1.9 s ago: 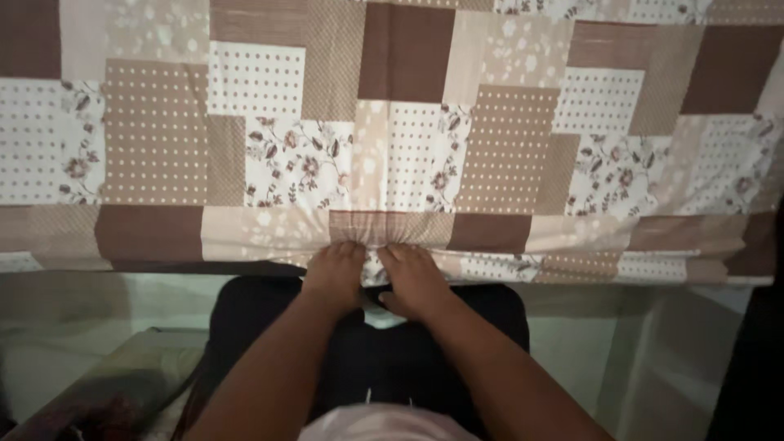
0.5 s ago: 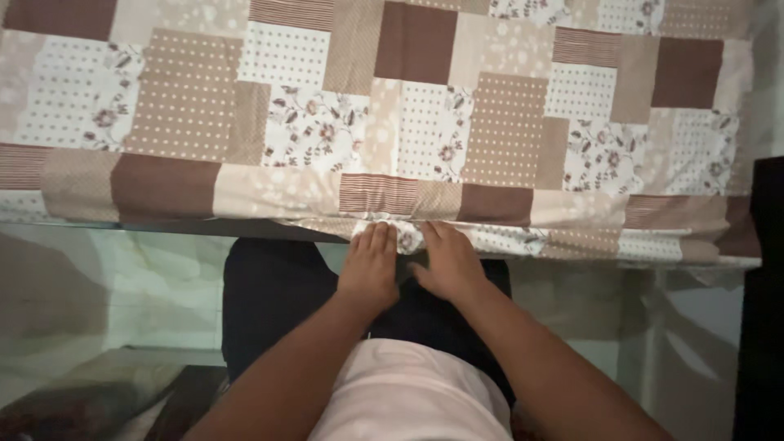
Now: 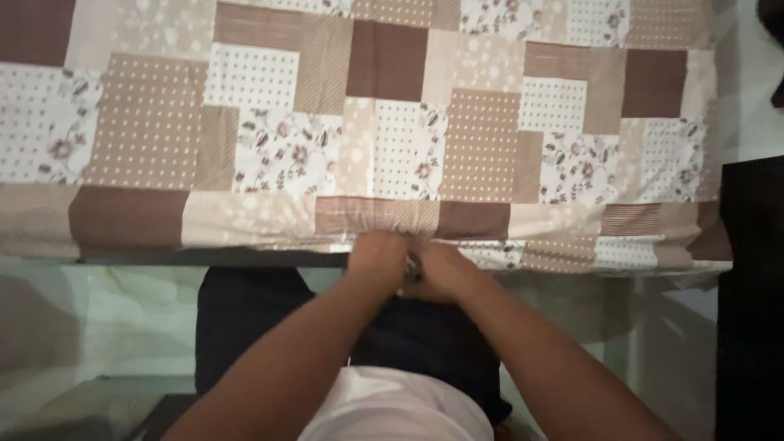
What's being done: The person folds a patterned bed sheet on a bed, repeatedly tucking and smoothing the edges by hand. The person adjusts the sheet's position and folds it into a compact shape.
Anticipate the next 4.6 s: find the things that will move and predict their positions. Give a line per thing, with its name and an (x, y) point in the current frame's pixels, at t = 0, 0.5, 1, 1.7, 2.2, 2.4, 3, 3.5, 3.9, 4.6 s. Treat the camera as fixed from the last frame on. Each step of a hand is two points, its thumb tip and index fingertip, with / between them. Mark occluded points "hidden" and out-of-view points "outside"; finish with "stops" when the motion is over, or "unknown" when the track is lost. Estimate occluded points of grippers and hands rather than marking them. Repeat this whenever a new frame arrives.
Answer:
brown and white patchwork bed sheet: (374, 129) (408, 136) (450, 117) (489, 121) (351, 45) outside (657, 19) outside outside (774, 39)
left hand: (399, 278)/(393, 258) (457, 284)/(450, 248) (503, 278)/(506, 242) (551, 271)/(565, 240) outside/(562, 338) outside/(537, 420) outside outside outside/(751, 354) outside
right hand: (401, 286)/(402, 248) (460, 282)/(465, 244) (514, 260)/(515, 241) (587, 270)/(587, 249) (551, 392)/(559, 339) outside/(566, 398) outside outside outside outside

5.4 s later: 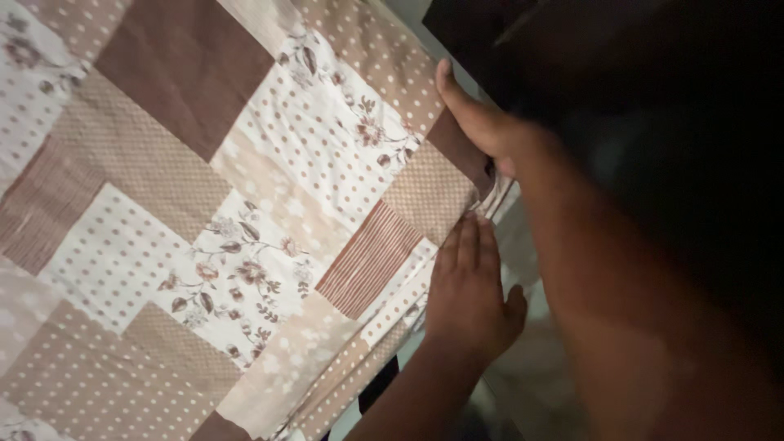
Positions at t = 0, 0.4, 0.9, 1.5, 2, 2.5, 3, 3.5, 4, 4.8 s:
brown and white patchwork bed sheet: (208, 202) (271, 206) (359, 192) (349, 181) (320, 178) (320, 253) (331, 277) (310, 280) (321, 274) (320, 256)
left hand: (520, 289)/(480, 218) (508, 259)/(474, 206) (497, 201)/(477, 189) (513, 195)/(493, 171) (512, 178)/(493, 157) (500, 230)/(477, 199) (489, 299)/(453, 259) (501, 277)/(467, 250) (508, 289)/(478, 246) (487, 297)/(450, 269)
right hand: (446, 65)/(449, 88) (474, 93)/(453, 99) (512, 120)/(456, 134) (514, 115)/(478, 120) (501, 99)/(488, 107) (453, 188)/(450, 165) (467, 210)/(462, 181) (509, 248)/(502, 233) (499, 260)/(472, 231) (474, 258)/(463, 228)

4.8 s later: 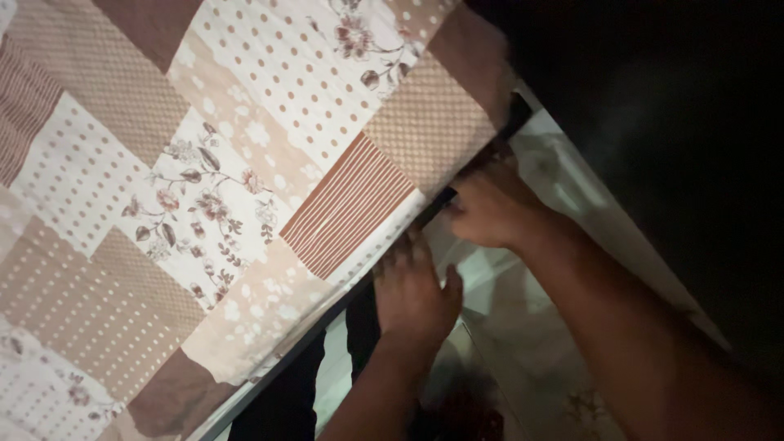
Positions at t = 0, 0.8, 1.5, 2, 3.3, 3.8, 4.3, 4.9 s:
brown and white patchwork bed sheet: (208, 178) (113, 139) outside outside (104, 278) (114, 303) (84, 334) (90, 327)
left hand: (455, 267)/(409, 223) (444, 284)/(397, 216) outside/(89, 405) outside (208, 314)/(206, 306) (213, 345)/(201, 331) (142, 427)/(113, 412) (158, 403)/(152, 392)
right hand: (447, 210)/(439, 167) (425, 239)/(404, 199) (173, 428)/(187, 327) outside (199, 342)/(175, 321) (246, 304)/(233, 272) (143, 433)/(128, 401) (162, 410)/(163, 388)

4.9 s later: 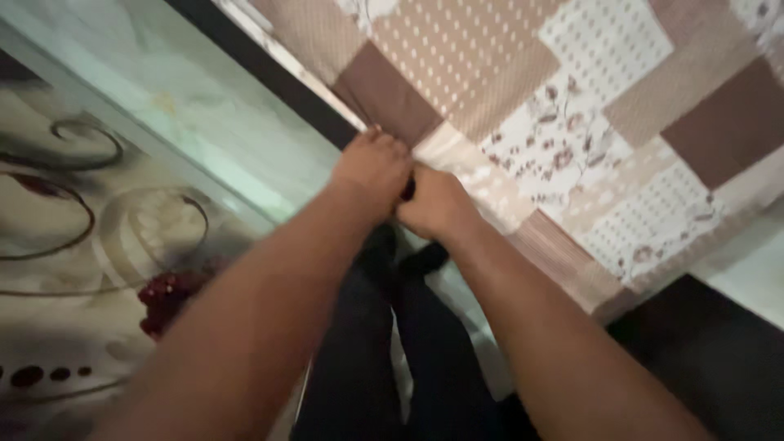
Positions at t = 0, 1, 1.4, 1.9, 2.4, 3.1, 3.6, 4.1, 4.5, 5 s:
brown and white patchwork bed sheet: (551, 123) (552, 35) (554, 44) (542, 25) outside outside outside (560, 6) (557, 18) (557, 43)
left hand: (397, 186)/(404, 166) (334, 116)/(332, 129) (372, 173)/(374, 168) (324, 153)/(330, 117) (279, 78)/(278, 84) (357, 139)/(355, 138) (366, 151)/(366, 136) (413, 192)/(410, 184) (415, 206)/(415, 195) (428, 209)/(422, 188)
right hand: (395, 203)/(407, 179) (408, 238)/(433, 214) (478, 289)/(499, 245) (416, 214)/(431, 195) (293, 151)/(323, 121) (343, 172)/(355, 125) (346, 190)/(362, 158) (452, 255)/(470, 215) (485, 281)/(498, 255) (525, 325)/(526, 272)

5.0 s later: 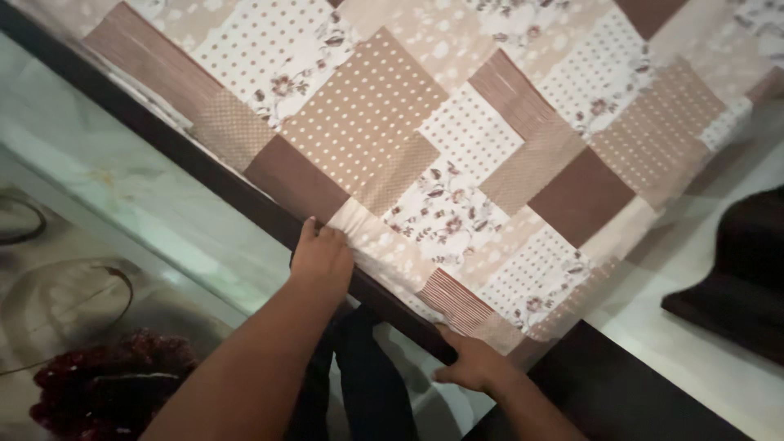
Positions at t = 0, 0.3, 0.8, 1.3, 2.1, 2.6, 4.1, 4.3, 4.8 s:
brown and white patchwork bed sheet: (441, 135) (424, 145) (427, 132) (433, 179) (429, 162) (382, 91) (325, 48) (322, 37) (319, 28)
left hand: (344, 271)/(340, 253) (424, 339)/(420, 331) (407, 335)/(413, 320) (376, 321)/(391, 284) (312, 259)/(322, 247) (188, 189)/(190, 149) (167, 87)/(176, 93) (164, 94)/(172, 98) (193, 95)/(201, 103)
right hand: (437, 376)/(441, 325) (468, 401)/(473, 353) (499, 362)/(508, 361) (512, 320)/(500, 318) (327, 266)/(334, 241) (258, 258)/(293, 216) (198, 143)/(213, 146) (205, 138)/(220, 140) (209, 137)/(221, 137)

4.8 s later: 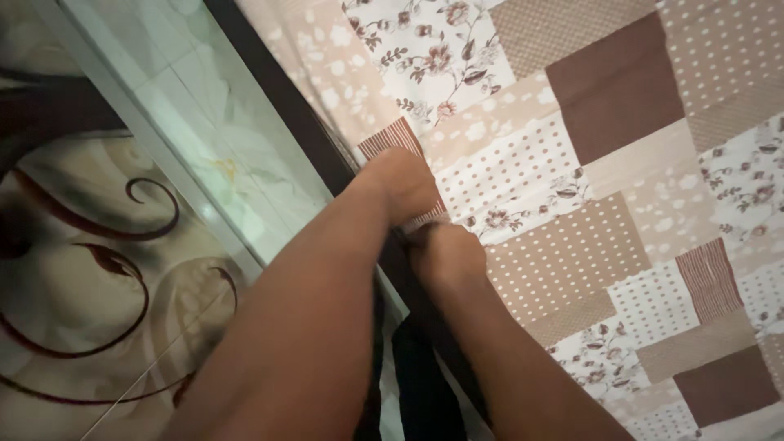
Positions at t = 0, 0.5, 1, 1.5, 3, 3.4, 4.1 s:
brown and white patchwork bed sheet: (576, 190) (601, 194) (595, 206) (583, 243) (533, 113) (559, 123) (535, 116)
left hand: (412, 197)/(411, 201) (395, 205)/(395, 204) (407, 219)/(401, 222) (405, 237)/(402, 236) (352, 175)/(352, 167) (331, 144)/(329, 140) (358, 125)/(353, 127)
right hand: (416, 244)/(420, 241) (423, 264)/(459, 221) (424, 257)/(453, 214) (432, 275)/(451, 217) (371, 175)/(398, 101) (354, 180)/(386, 98) (363, 149)/(395, 96)

